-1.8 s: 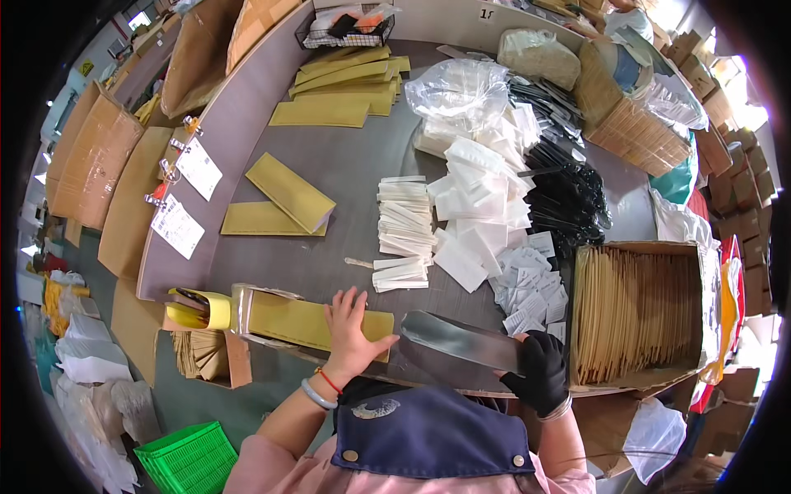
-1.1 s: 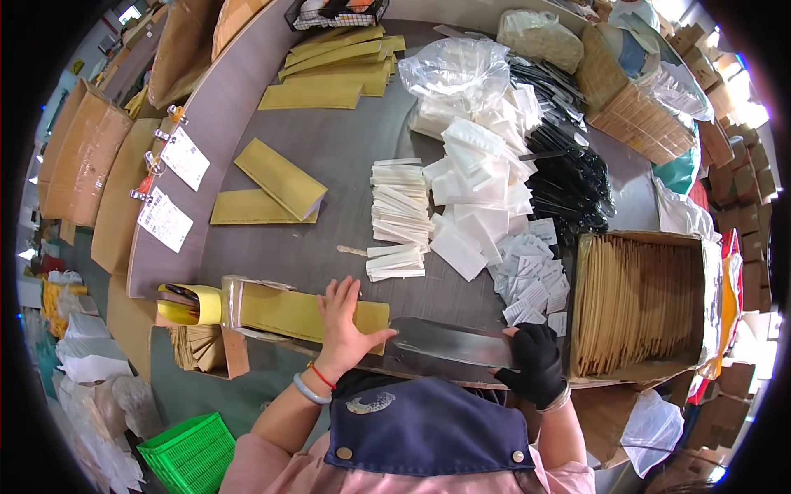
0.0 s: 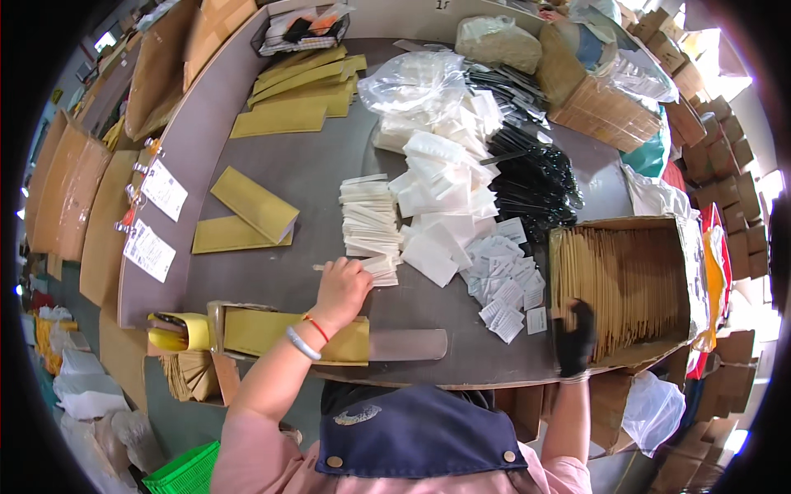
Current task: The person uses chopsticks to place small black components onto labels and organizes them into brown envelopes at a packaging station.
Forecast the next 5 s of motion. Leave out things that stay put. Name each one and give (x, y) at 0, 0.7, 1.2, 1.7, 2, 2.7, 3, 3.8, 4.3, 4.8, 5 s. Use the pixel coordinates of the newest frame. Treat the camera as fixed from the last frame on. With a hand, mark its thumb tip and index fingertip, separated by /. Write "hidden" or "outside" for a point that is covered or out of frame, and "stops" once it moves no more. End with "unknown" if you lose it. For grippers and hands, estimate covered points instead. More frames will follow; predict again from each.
pair of wooden chopsticks: hidden (628, 272) (542, 193) (573, 260) (525, 280) (552, 290) (554, 290) (553, 290) (552, 294) (472, 309) (421, 335)
black plastic spoon: hidden hidden hidden hidden (491, 275) (514, 280) (516, 281) (509, 285) (502, 290) (435, 337) (417, 338)
folded white napkin: hidden (434, 266) (440, 272) (434, 283) stops
folded white napkin: hidden hidden hidden hidden hidden hidden hidden (422, 344) (411, 346) (400, 347) (400, 347)
small white printed label: hidden hidden hidden hidden hidden hidden hidden hidden (481, 300) (409, 346) (408, 350)
left hand: (371, 285)/(369, 285) (417, 274)/(428, 260) (423, 278)/(428, 265) (416, 290)/(414, 285) (418, 295)/(420, 280) (412, 294)/(417, 282) (413, 282)/(413, 275) (431, 344)/(438, 321) (465, 323)/(456, 314) (386, 374)/(398, 351) (370, 374)/(379, 344)
right hand: (560, 316)/(572, 305) (613, 314)/(620, 305) (557, 223)/(569, 204) (543, 295)/(545, 298) (498, 316)/(495, 319) (518, 323)/(516, 324) (519, 323)/(517, 326) (518, 327)/(523, 324) (519, 331)/(526, 325) (473, 352)/(482, 336) (449, 356)/(456, 334)

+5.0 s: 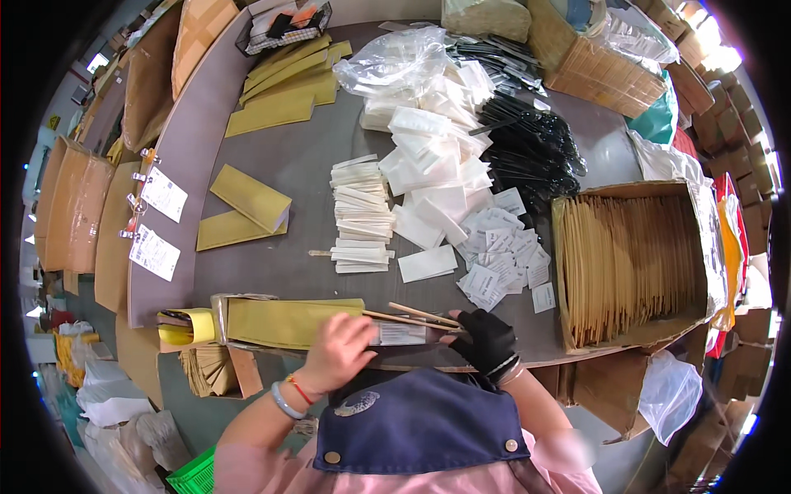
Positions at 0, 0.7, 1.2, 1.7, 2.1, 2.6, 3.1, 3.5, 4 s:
clear plastic guide strip: (414, 331) (414, 331) (414, 331) (429, 298) (425, 326) (411, 324) stops
brown paper envelope: (293, 322) (317, 321) (325, 318) (282, 265) (240, 240) stops
pair of wooden chopsticks: (418, 317) (403, 325) hidden hidden hidden hidden hidden hidden hidden
folded white napkin: hidden hidden hidden hidden hidden hidden hidden (435, 293) (411, 322)
left hand: (368, 360)/(374, 329) (391, 353)/(397, 312) (394, 346)/(402, 305) (327, 297)/(337, 285) (367, 329)/(333, 290) (361, 277)/(357, 264) (427, 225)/(425, 221) (411, 304)/(406, 300) (415, 299)/(417, 284)
right hand: (448, 338)/(454, 314) (411, 341)/(403, 325) (410, 337)/(415, 325) (476, 334)/(491, 294) (468, 351)/(475, 310) (468, 308)/(482, 278) (608, 297)/(615, 292) (621, 300)/(631, 290) (544, 162)/(549, 151)

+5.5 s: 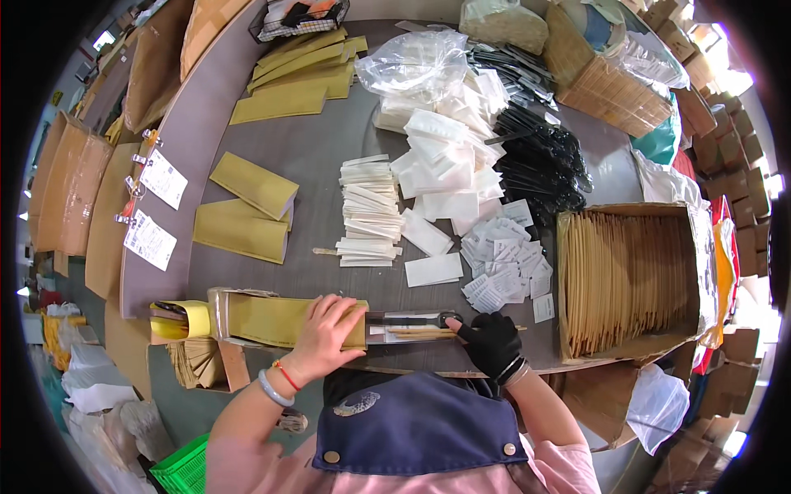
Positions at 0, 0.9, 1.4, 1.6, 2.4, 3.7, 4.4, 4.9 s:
clear plastic guide strip: (408, 326) (444, 309) (425, 330) (386, 330) (423, 332) stops
brown paper envelope: (294, 322) (270, 245) (239, 250) stops
pair of wooden chopsticks: hidden hidden hidden hidden hidden (539, 174) (537, 232) (437, 306)
black plastic spoon: hidden hidden hidden hidden hidden hidden (510, 255) (443, 303)
folded white napkin: (434, 269) (434, 269) (434, 269) (434, 269) (437, 269) (406, 320) stops
small white printed label: hidden hidden hidden hidden hidden hidden (461, 308) (420, 325)
left hand: (361, 350)/(362, 309) (329, 302)/(337, 283) (369, 327)/(338, 284) (369, 327)/(343, 284) (422, 276)/(419, 265) (475, 309)/(482, 296) (462, 308)/(465, 294) (392, 348)/(399, 330)
right hand: (465, 339)/(450, 322) (472, 347)/(489, 311) (468, 358)/(476, 320) (412, 354)/(421, 313) (604, 306)/(609, 302) (535, 216)/(534, 210) (512, 273)/(505, 273) (458, 318)/(459, 308)

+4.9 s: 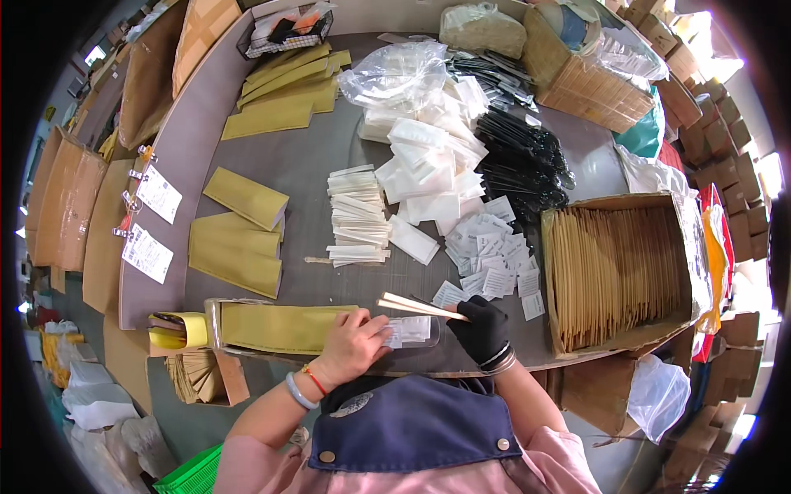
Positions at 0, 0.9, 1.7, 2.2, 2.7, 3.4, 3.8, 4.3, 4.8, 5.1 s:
clear plastic guide strip: (418, 333) (418, 333) (418, 325) (429, 317) (386, 334) (388, 327) stops
brown paper envelope: (288, 329) (308, 326) (316, 326) (237, 219) stops
pair of wooden chopsticks: (426, 309) (401, 338) hidden hidden hidden hidden hidden hidden hidden hidden
folded white napkin: (413, 240) (413, 240) (413, 240) (413, 240) (413, 240) (413, 240) (413, 240) (409, 274) stops
white wrapped toothpick: hidden hidden hidden hidden hidden hidden (412, 260) (423, 281) (408, 283) (409, 282)
left hand: (385, 352)/(391, 334) (381, 355)/(383, 313) (384, 348)/(402, 328) (342, 317)/(329, 289) (363, 333)/(333, 291) (342, 241)/(341, 240) (401, 261)/(397, 255) (410, 286)/(409, 280) (397, 287)/(398, 280) (396, 283)/(398, 278)
right hand: (448, 319)/(449, 310) (423, 343)/(414, 329) (442, 350)/(445, 308) (480, 344)/(492, 309) (418, 354)/(422, 313) (613, 285)/(625, 280) (605, 290)/(609, 285) (575, 280)/(587, 277) (584, 284)/(589, 285) (590, 370)/(588, 372)

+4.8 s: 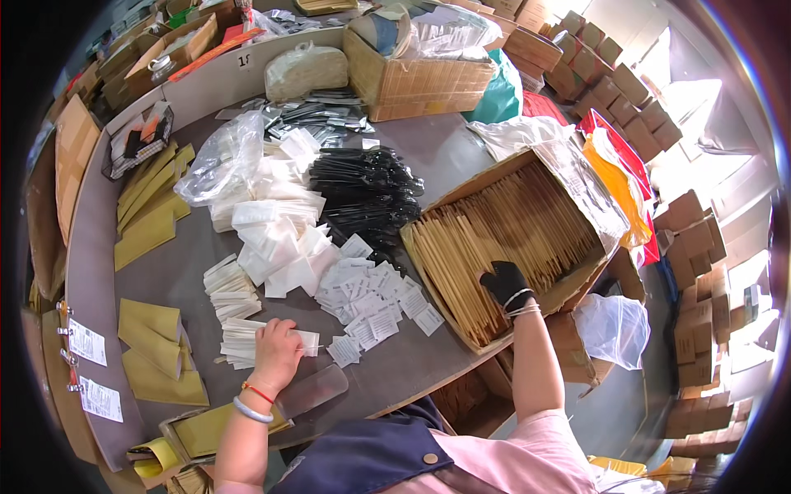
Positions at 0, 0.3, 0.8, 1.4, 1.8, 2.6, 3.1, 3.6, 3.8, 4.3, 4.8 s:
pair of wooden chopsticks: hidden (524, 331) (542, 346) hidden hidden hidden hidden hidden hidden hidden hidden
pair of wooden chopsticks: hidden hidden hidden hidden hidden (488, 347) (405, 205) (375, 212) (377, 209) (444, 274) (442, 288)
folded white napkin: (297, 342) (300, 341) (295, 340) (295, 340) (295, 340) (295, 340) (301, 337) (306, 329) (306, 328) (310, 330) (303, 326)
white wrapped toothpick: (309, 347) (310, 346) (308, 348) (290, 367) (293, 366) (279, 355) hidden hidden hidden hidden hidden
left hand: (301, 354)/(299, 348) (299, 351)/(298, 346) (299, 356)/(295, 352) (285, 376)/(280, 374) (287, 375)/(282, 372) (280, 360)/(273, 356) (289, 342)/(288, 332) (298, 351)/(290, 324) (300, 356)/(290, 328) (302, 352)/(294, 332) (298, 349)/(289, 339)
right hand: (476, 273)/(486, 270) (521, 347)/(521, 350) (523, 365)/(520, 359) (471, 279)/(478, 278) (486, 287)/(493, 288) (460, 370)/(452, 377) (420, 243)/(424, 228) (404, 229)/(405, 210) (405, 231)/(411, 213) (413, 323)/(424, 313) (414, 334)/(422, 326)

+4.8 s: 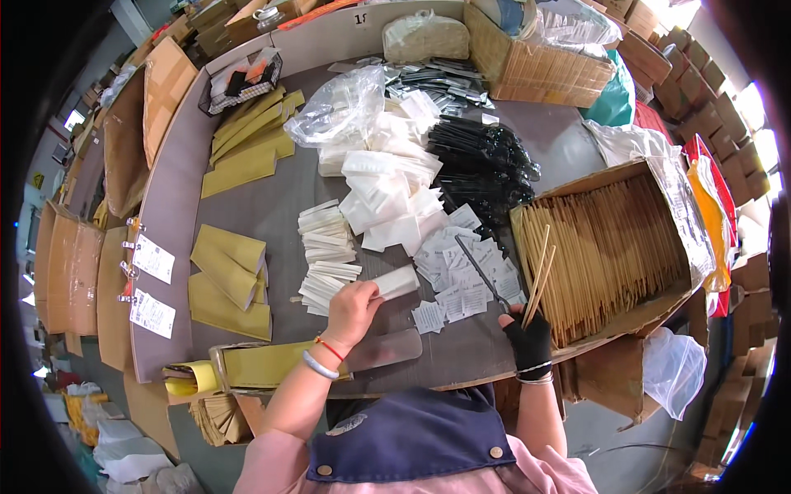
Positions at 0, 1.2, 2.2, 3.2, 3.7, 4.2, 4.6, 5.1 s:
clear plastic guide strip: (374, 352) (374, 352) (374, 352) (393, 354) (366, 357) (385, 352) stops
brown paper envelope: (274, 366) (274, 366) (302, 360) (225, 294) stops
pair of wooden chopsticks: (539, 279) (453, 313) hidden hidden hidden hidden hidden hidden
black plastic spoon: (482, 272) (415, 343) hidden hidden hidden hidden hidden hidden
folded white napkin: (394, 284) (393, 283) (393, 283) (393, 283) (393, 283) (393, 283) (399, 283) (389, 350)
left hand: (381, 305)/(376, 294) (378, 374)/(383, 357) (376, 368)/(380, 335) (357, 359)/(322, 327) (338, 335)/(329, 311) (346, 299)/(341, 297) (388, 295)/(381, 285) (377, 361)/(387, 343)
right hand: (500, 318)/(509, 313) (452, 355)/(463, 336) (391, 369)/(391, 341) (445, 370)/(446, 334) (393, 360)/(393, 325) (589, 286)/(600, 280) (605, 288)/(611, 282) (610, 288)/(619, 280)

